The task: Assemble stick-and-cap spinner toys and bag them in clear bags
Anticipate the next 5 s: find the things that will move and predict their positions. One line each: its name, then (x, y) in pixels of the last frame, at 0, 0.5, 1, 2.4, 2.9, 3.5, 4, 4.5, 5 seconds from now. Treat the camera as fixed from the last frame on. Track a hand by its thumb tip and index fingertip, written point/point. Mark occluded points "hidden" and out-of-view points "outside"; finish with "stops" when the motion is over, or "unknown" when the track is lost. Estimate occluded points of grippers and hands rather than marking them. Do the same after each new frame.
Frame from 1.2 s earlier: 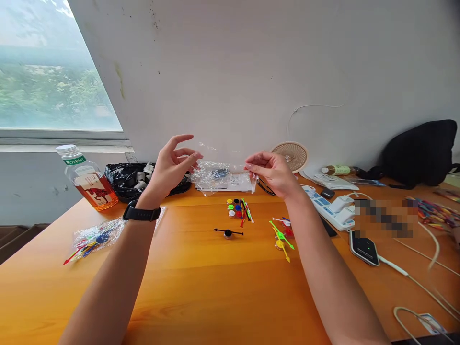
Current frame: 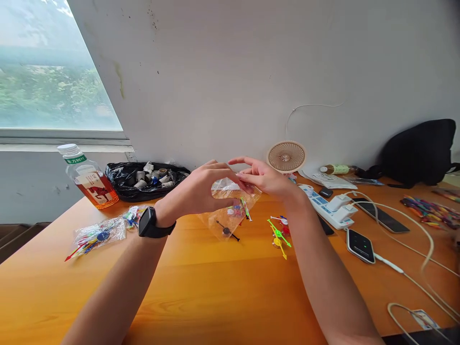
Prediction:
clear plastic bag: (229, 211) (235, 187) (229, 179) (214, 176) (200, 207) (196, 215) (200, 213) (198, 214) (209, 215)
black spinner toy: (226, 231) (226, 231) (226, 231) (226, 231) (226, 231) (226, 231) (228, 232) (223, 225) (223, 171)
left hand: (241, 202)/(246, 188) (230, 168)/(230, 173) (226, 176)/(227, 176) (207, 161)/(204, 168) (201, 193)/(207, 196) (201, 201)/(205, 202) (207, 200)/(206, 203) (202, 199)/(209, 204) (210, 204)/(216, 211)
right hand: (235, 176)/(228, 165) (257, 176)/(216, 160) (239, 183)/(215, 160) (234, 200)/(228, 198) (224, 200)/(227, 203) (219, 227)/(213, 225) (228, 235)/(228, 226) (233, 229)/(231, 226) (232, 172)/(227, 174)

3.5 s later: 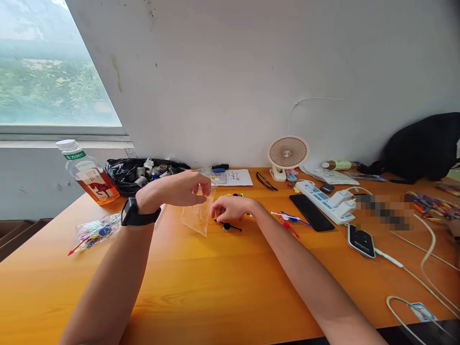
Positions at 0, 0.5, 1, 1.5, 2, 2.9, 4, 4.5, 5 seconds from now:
clear plastic bag: (197, 211) (200, 209) (198, 209) (210, 210) (217, 220) (215, 228) (214, 209) stops
black spinner toy: (226, 226) (229, 227) (225, 220) (223, 167) (222, 183) (206, 226) (212, 220) stops
white spinner toy: (285, 218) (285, 218) (285, 218) (285, 218) (285, 218) (285, 218) (285, 218) (283, 215) (267, 182)
left hand: (201, 197)/(205, 198) (207, 195)/(207, 199) (203, 194)/(210, 200) (211, 200)/(216, 206) (219, 210)/(225, 216) (227, 204)/(231, 209) (215, 201)/(221, 204) (212, 197)/(214, 199) (209, 196)/(213, 199)
right hand: (219, 222)/(214, 220) (229, 230)/(229, 222) (233, 224)/(232, 221) (232, 167)/(227, 169) (231, 177)/(225, 183) (225, 176)/(226, 184) (276, 214)/(275, 211) (273, 211)/(274, 209) (265, 175)/(266, 178)

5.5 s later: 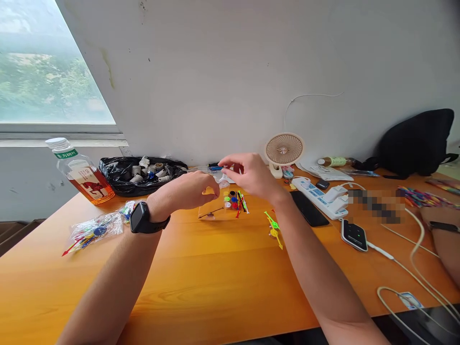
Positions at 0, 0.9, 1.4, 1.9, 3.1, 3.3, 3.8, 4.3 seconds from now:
white spinner toy: (224, 180) (216, 205) (216, 209) (218, 209) (222, 213) (220, 213) (221, 208) (216, 213)
blue spinner toy: (289, 216) (289, 216) (289, 216) (289, 216) (214, 189) (212, 197) (214, 208) (208, 215)
left hand: (212, 195)/(216, 199) (209, 194)/(210, 198) (209, 189)/(210, 191) (211, 190)/(212, 194) (214, 191)/(217, 196) (213, 191)/(217, 195) (213, 186)/(214, 188) (211, 188)/(212, 190)
right hand: (222, 170)/(219, 171) (218, 189)/(214, 192) (233, 175)/(233, 178) (284, 211)/(282, 205) (218, 180)/(217, 178) (216, 188)/(215, 186) (224, 191)/(221, 191) (270, 210)/(270, 204)

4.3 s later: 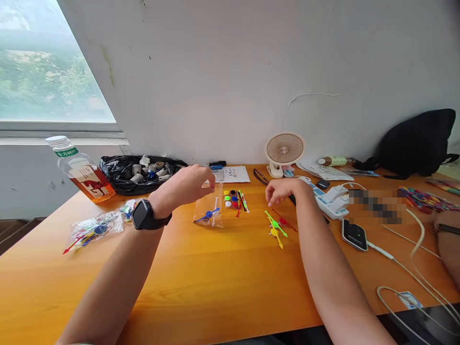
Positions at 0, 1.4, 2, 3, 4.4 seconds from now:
clear plastic bag: (209, 206) (219, 204) (230, 200) (215, 206) (222, 213)
blue spinner toy: (208, 215) (221, 214) (232, 206) (216, 215) (224, 221)
red spinner toy: (282, 221) (229, 208) (222, 205) (210, 214) (218, 220)
green spinner toy: (275, 223) (275, 223) (275, 223) (275, 223) (228, 213)
left hand: (212, 188)/(212, 189) (214, 195)/(217, 198) (211, 185)/(212, 187) (208, 194)/(210, 197) (216, 198)/(220, 201)
right hand: (271, 209)/(271, 204) (229, 196)/(230, 201) (235, 183)/(232, 188) (266, 218)/(265, 211) (232, 200)/(226, 203)

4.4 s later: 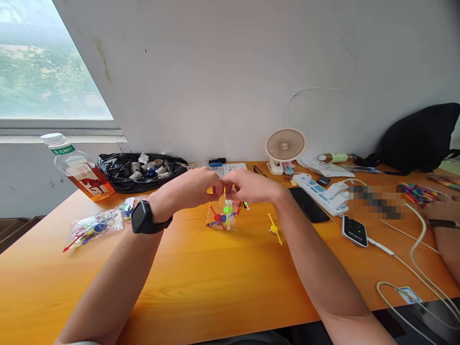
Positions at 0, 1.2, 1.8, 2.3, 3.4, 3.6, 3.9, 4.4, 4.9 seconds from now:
clear plastic bag: (221, 210) (223, 204) (222, 204) (222, 204) (220, 203) (220, 204) (217, 206) (220, 212) (228, 195)
red spinner toy: (218, 218) (218, 213) (216, 214) (216, 214) (215, 213) (214, 212) (213, 216) (216, 221) (224, 202)
green spinner toy: (228, 210) (223, 212) (221, 212) (221, 212) (220, 212) (220, 211) (217, 212) (221, 218) (227, 197)
yellow spinner toy: (274, 228) (274, 228) (273, 228) (273, 229) (226, 186) (225, 183) (224, 187) (226, 208) (233, 194)
left hand: (216, 195)/(220, 199) (208, 192)/(211, 196) (207, 191)/(211, 196) (207, 192)/(211, 197) (207, 192)/(211, 197) (207, 192)/(211, 197) (207, 193)/(212, 198) (211, 195)/(216, 200) (213, 183)/(213, 184)
right hand: (232, 197)/(226, 200) (269, 214)/(266, 208) (267, 220)/(261, 217) (263, 225)/(257, 221) (225, 178)/(224, 178) (225, 174)/(224, 175) (224, 178)/(221, 179) (227, 198)/(220, 203) (235, 186)/(236, 190)

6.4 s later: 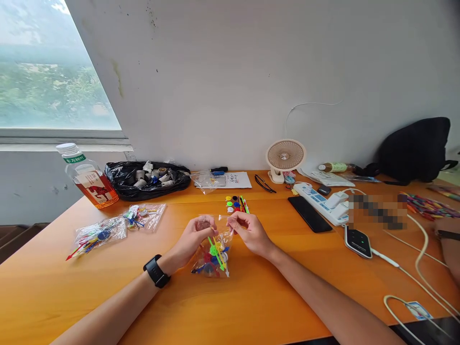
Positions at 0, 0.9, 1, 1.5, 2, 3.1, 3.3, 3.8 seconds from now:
clear plastic bag: (213, 249) (221, 248) (222, 248) (223, 247) (224, 246) (227, 256) (225, 253) (221, 246)
blue spinner toy: (216, 260) (225, 257) (226, 258) (226, 258) (228, 257) (230, 265) (228, 262) (224, 256)
red spinner toy: (208, 257) (218, 256) (218, 256) (218, 256) (220, 255) (222, 264) (220, 261) (216, 253)
green spinner toy: (214, 250) (222, 249) (223, 249) (223, 248) (224, 248) (227, 256) (225, 253) (221, 246)
yellow spinner toy: (218, 248) (224, 243) (224, 243) (224, 243) (225, 242) (228, 249) (226, 247) (223, 240)
left hand: (219, 232)/(215, 230) (221, 230)/(216, 227) (221, 230)/(217, 225) (212, 219)/(212, 215) (207, 217)/(210, 216) (221, 227)/(218, 230) (219, 226)/(217, 227) (209, 220)/(211, 219)
right hand: (227, 220)/(229, 229) (228, 219)/(230, 223) (229, 219)/(231, 222) (230, 219)/(228, 221) (237, 216)/(233, 218) (226, 225)/(228, 228) (229, 221)/(229, 224) (235, 219)/(230, 219)

